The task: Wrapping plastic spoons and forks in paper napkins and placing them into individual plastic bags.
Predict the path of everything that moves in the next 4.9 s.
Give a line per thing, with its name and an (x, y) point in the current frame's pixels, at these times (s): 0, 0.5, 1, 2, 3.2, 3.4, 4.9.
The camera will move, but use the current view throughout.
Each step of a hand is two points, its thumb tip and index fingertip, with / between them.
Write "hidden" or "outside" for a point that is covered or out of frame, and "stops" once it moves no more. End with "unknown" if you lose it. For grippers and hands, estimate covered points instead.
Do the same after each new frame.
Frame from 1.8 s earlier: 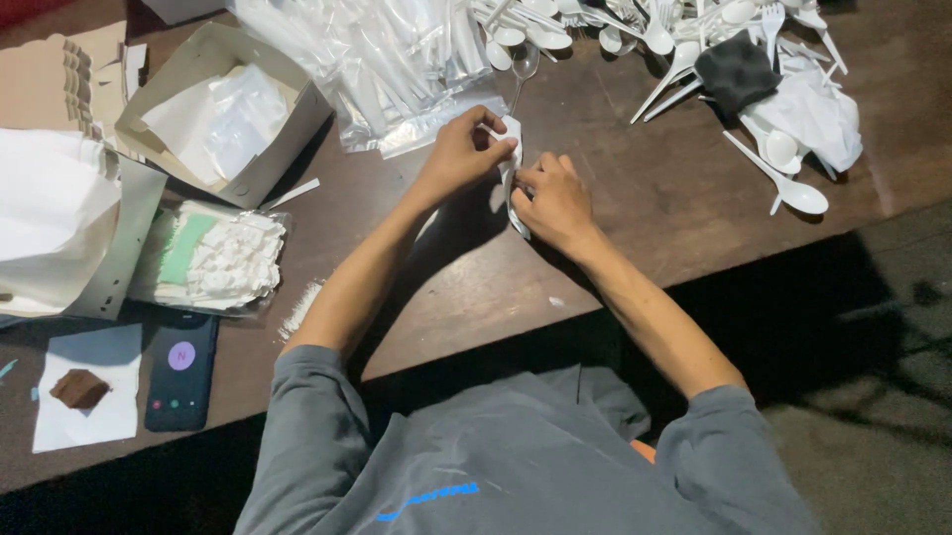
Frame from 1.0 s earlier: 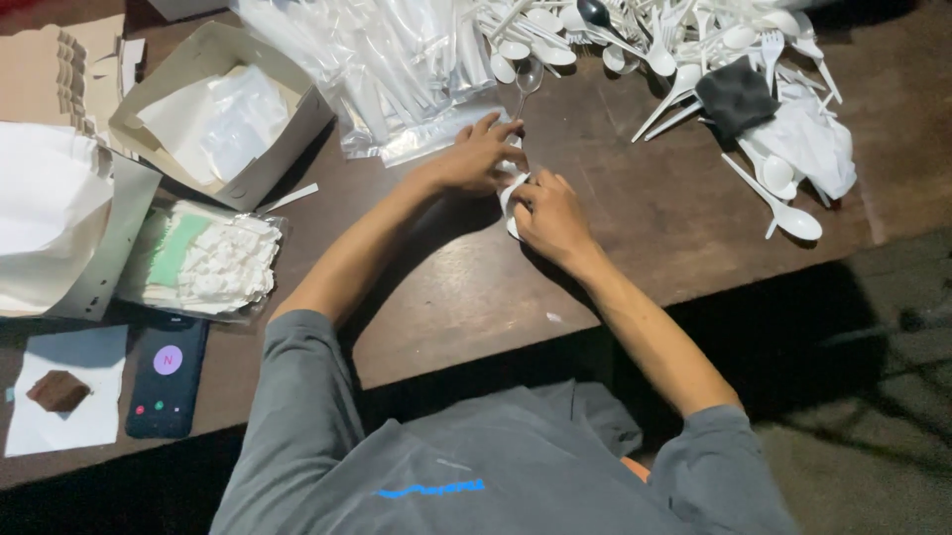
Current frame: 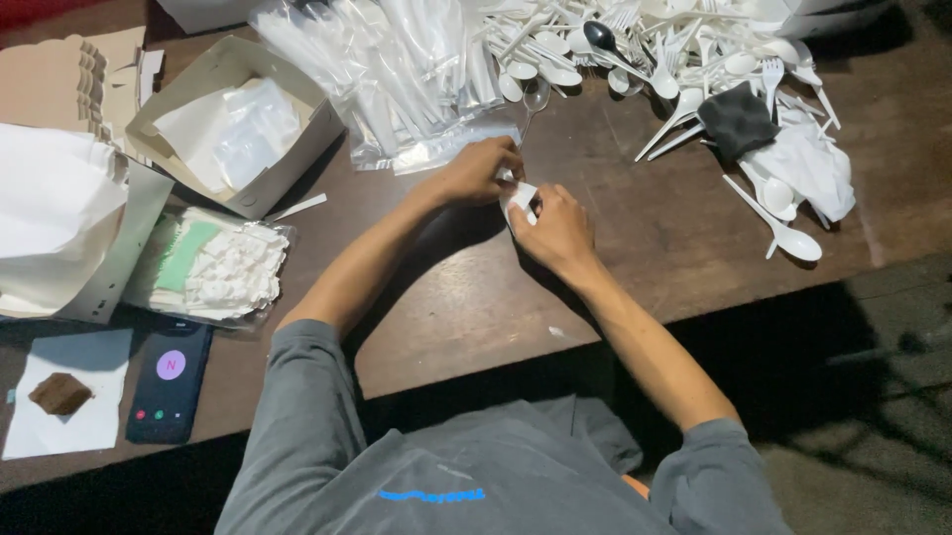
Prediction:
napkin-wrapped cutlery bundle: (519, 198) (521, 193) (522, 177) (533, 174) (530, 162) (532, 163) (336, 184)
left hand: (517, 190)/(517, 182) (518, 188)/(517, 177) (524, 177)/(535, 106) (528, 166)/(525, 137) (530, 175)/(539, 105) (531, 163)/(521, 79) (337, 160)/(331, 159)
right hand: (515, 207)/(532, 205) (514, 202)/(528, 199) (543, 191)/(532, 190) (526, 185)/(538, 169) (525, 187)/(529, 195) (529, 186)/(533, 197) (330, 199)/(361, 203)

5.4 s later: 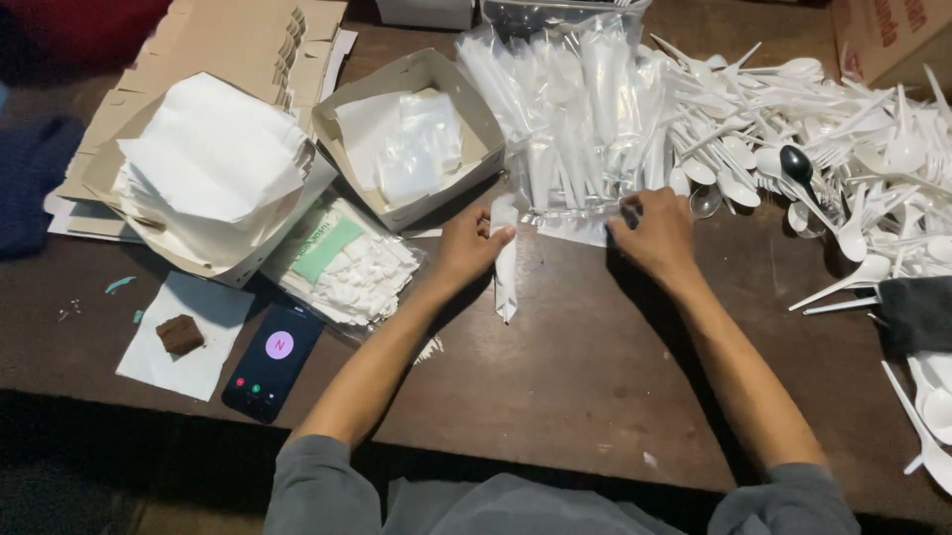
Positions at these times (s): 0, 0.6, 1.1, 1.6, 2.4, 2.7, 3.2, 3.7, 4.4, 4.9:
clear plastic bag: (592, 227) (600, 222) (600, 192) (606, 187) (579, 209) (580, 211) (602, 206) (609, 212) (618, 197) (608, 191)
left hand: (509, 228)/(496, 222) (509, 214)/(486, 197) (563, 217)/(560, 135) (587, 195)/(588, 152) (573, 166)/(578, 166) (581, 183)/(561, 181) (593, 209)/(589, 192) (570, 231)/(576, 224) (553, 245)/(545, 230) (541, 224)/(538, 214)
right hand: (610, 225)/(628, 207) (640, 227)/(652, 221) (630, 154)/(647, 140) (637, 141)/(636, 164) (582, 160)/(581, 169) (588, 170)/(585, 157) (607, 146)/(600, 157) (644, 141)/(654, 152) (645, 157)/(661, 168) (650, 142)/(655, 150)

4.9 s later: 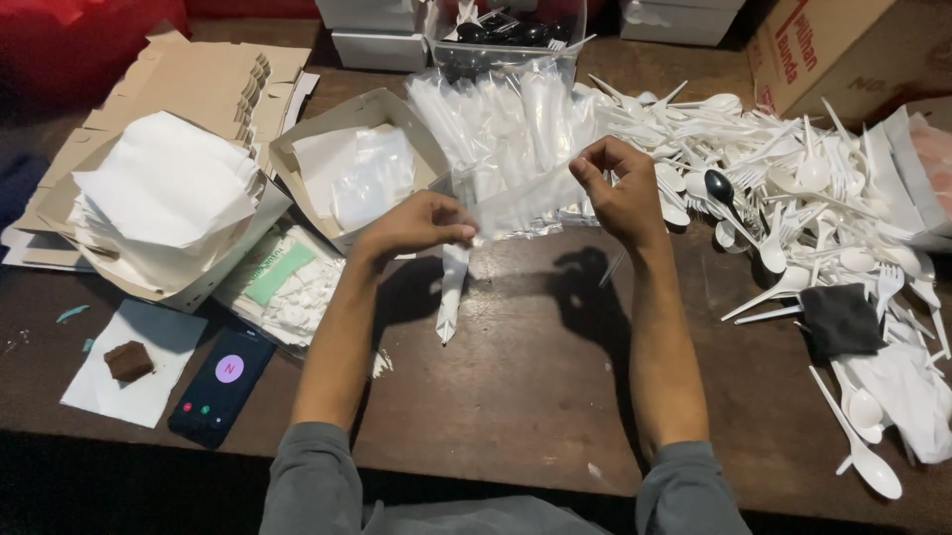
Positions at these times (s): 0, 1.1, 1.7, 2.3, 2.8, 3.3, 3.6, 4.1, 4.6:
napkin-wrapped cutlery bundle: (452, 282) (452, 282) (445, 282) (569, 148) (588, 146) (598, 147) (589, 153) (575, 172) (547, 172)
clear plastic bag: (524, 202) (412, 221) (406, 215) (458, 221) (458, 246) (457, 247) (459, 245) (471, 246) (474, 227)
left hand: (477, 238)/(477, 230) (435, 184)/(426, 174) (434, 188)/(425, 176) (481, 204)/(473, 181) (483, 195)/(488, 208) (486, 195)/(487, 205) (491, 195)/(493, 205) (495, 197)/(499, 211) (489, 187)/(494, 190)
right hand: (569, 160)/(574, 167) (472, 251)/(489, 252) (454, 249)/(468, 242) (608, 130)/(623, 115) (620, 127)/(637, 116) (632, 124)/(650, 113) (622, 130)/(635, 120) (600, 145)/(616, 129) (581, 144)/(593, 137)

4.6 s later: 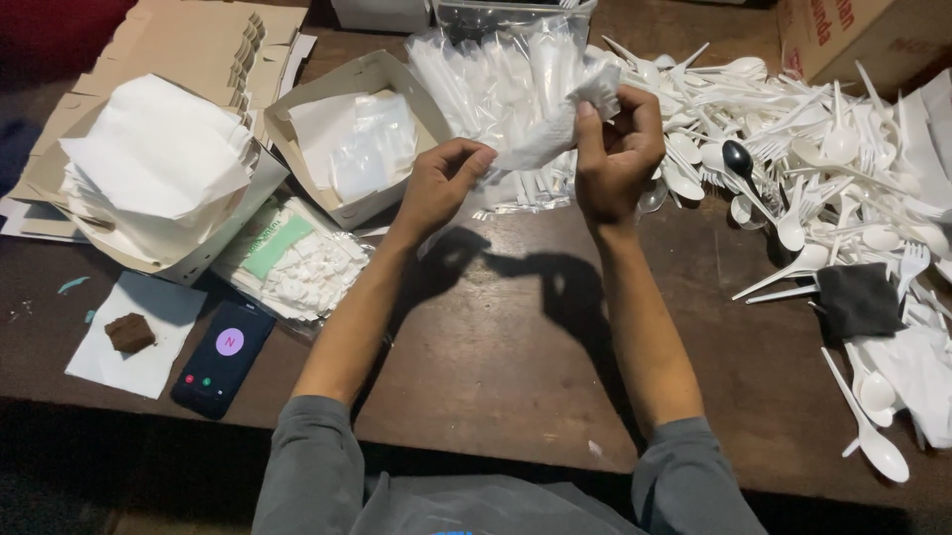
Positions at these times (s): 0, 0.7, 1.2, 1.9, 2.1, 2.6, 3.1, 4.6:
napkin-wrapped cutlery bundle: (547, 134) (528, 148) (502, 163) (490, 188) (493, 183) (491, 205) (487, 218) (546, 246)
clear plastic bag: (473, 196) (469, 203) (473, 207) (481, 206) (484, 198) (488, 211) (484, 222) (543, 253)
left hand: (489, 154)/(494, 157) (500, 188)/(493, 144) (506, 186)/(494, 143) (509, 167)/(493, 129) (513, 197)/(499, 129) (513, 193)/(514, 165) (516, 192)/(517, 170) (555, 233)/(546, 225)
right hand: (587, 106)/(601, 97) (564, 111)/(580, 108) (535, 134)/(542, 126) (511, 162)/(524, 150) (525, 158)/(533, 147) (524, 169)/(535, 153) (526, 179)/(531, 174) (576, 181)/(575, 171)

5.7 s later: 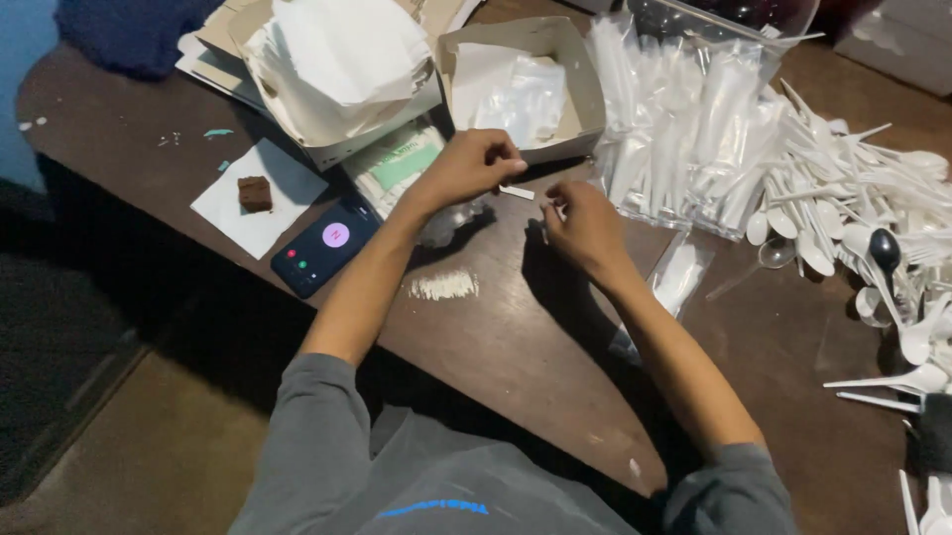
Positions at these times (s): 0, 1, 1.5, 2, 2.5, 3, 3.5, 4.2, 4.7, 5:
napkin-wrapped cutlery bundle: (672, 282) (672, 282) (672, 282) (670, 298) (696, 277) (702, 260) (707, 261) (725, 260) (746, 244) (791, 187)
clear plastic bag: (665, 293) (665, 293) (665, 293) (662, 303) (687, 281) (693, 263) (697, 265) (715, 263) (736, 249) (781, 193)
paper-wrapped toothpick: (515, 190) (581, 191) (723, 247) (767, 262) (847, 230) (833, 226) (799, 218) (773, 215) hidden hidden
left hand: (521, 165)/(516, 164) (572, 195)/(578, 187) (706, 234)/(700, 232) (687, 267)/(672, 257) (738, 266)/(737, 222) (737, 272)/(761, 203) (739, 279)/(771, 215) (754, 234)/(782, 197) (776, 221)/(775, 209) (844, 150)/(822, 158)
right hand: (547, 207)/(549, 194) (593, 200)/(596, 196) (741, 264)/(736, 266) (779, 276)/(770, 270) (852, 235)/(859, 230) (840, 224)/(869, 218) (795, 221)/(812, 200) (784, 210)/(784, 204) (818, 192)/(827, 180) (801, 196)/(781, 214)

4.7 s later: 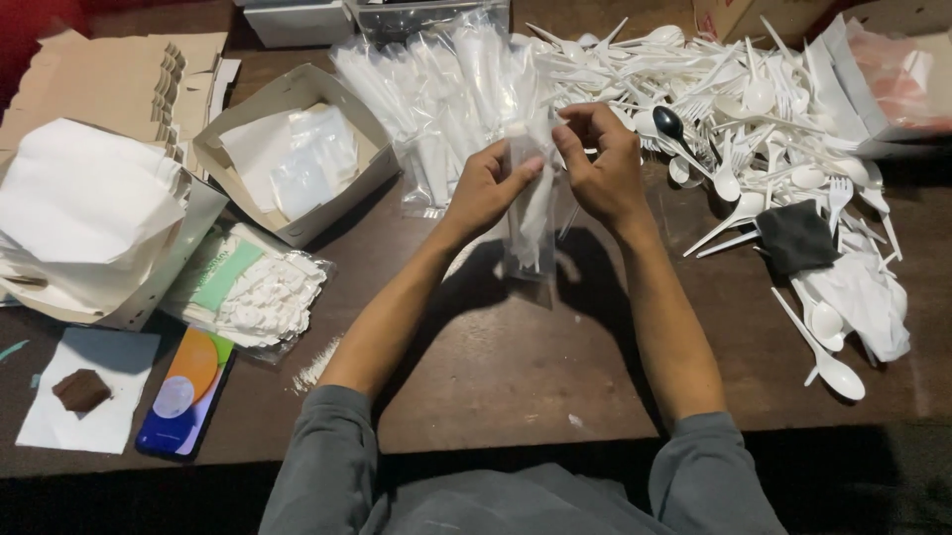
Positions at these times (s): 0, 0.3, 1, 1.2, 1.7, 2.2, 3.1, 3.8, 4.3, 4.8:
napkin-wrapped cutlery bundle: (531, 198) (527, 137) (486, 121) (491, 125) (467, 104) (509, 88) (503, 95) (545, 143) (564, 176) (612, 154)
clear plastic bag: (531, 204) (528, 144) (489, 127) (494, 133) (471, 110) (514, 91) (506, 98) (545, 151) (562, 184) (612, 160)
left hand: (544, 165)/(541, 154) (539, 90)/(532, 103) (465, 48)/(461, 52) (475, 57)/(472, 61) (420, 32)/(416, 38) (443, 41)/(432, 45) (440, 41)/(421, 46) (533, 114)/(528, 75) (563, 161)/(559, 97) (576, 199)/(581, 188)
right hand: (558, 126)/(559, 113) (550, 135)/(549, 155) (534, 155)/(540, 175) (525, 152)/(528, 163) (534, 151)/(534, 175) (547, 144)/(584, 75) (555, 140)/(593, 69) (535, 148)/(546, 149) (587, 110)/(588, 122) (656, 74)/(654, 98)

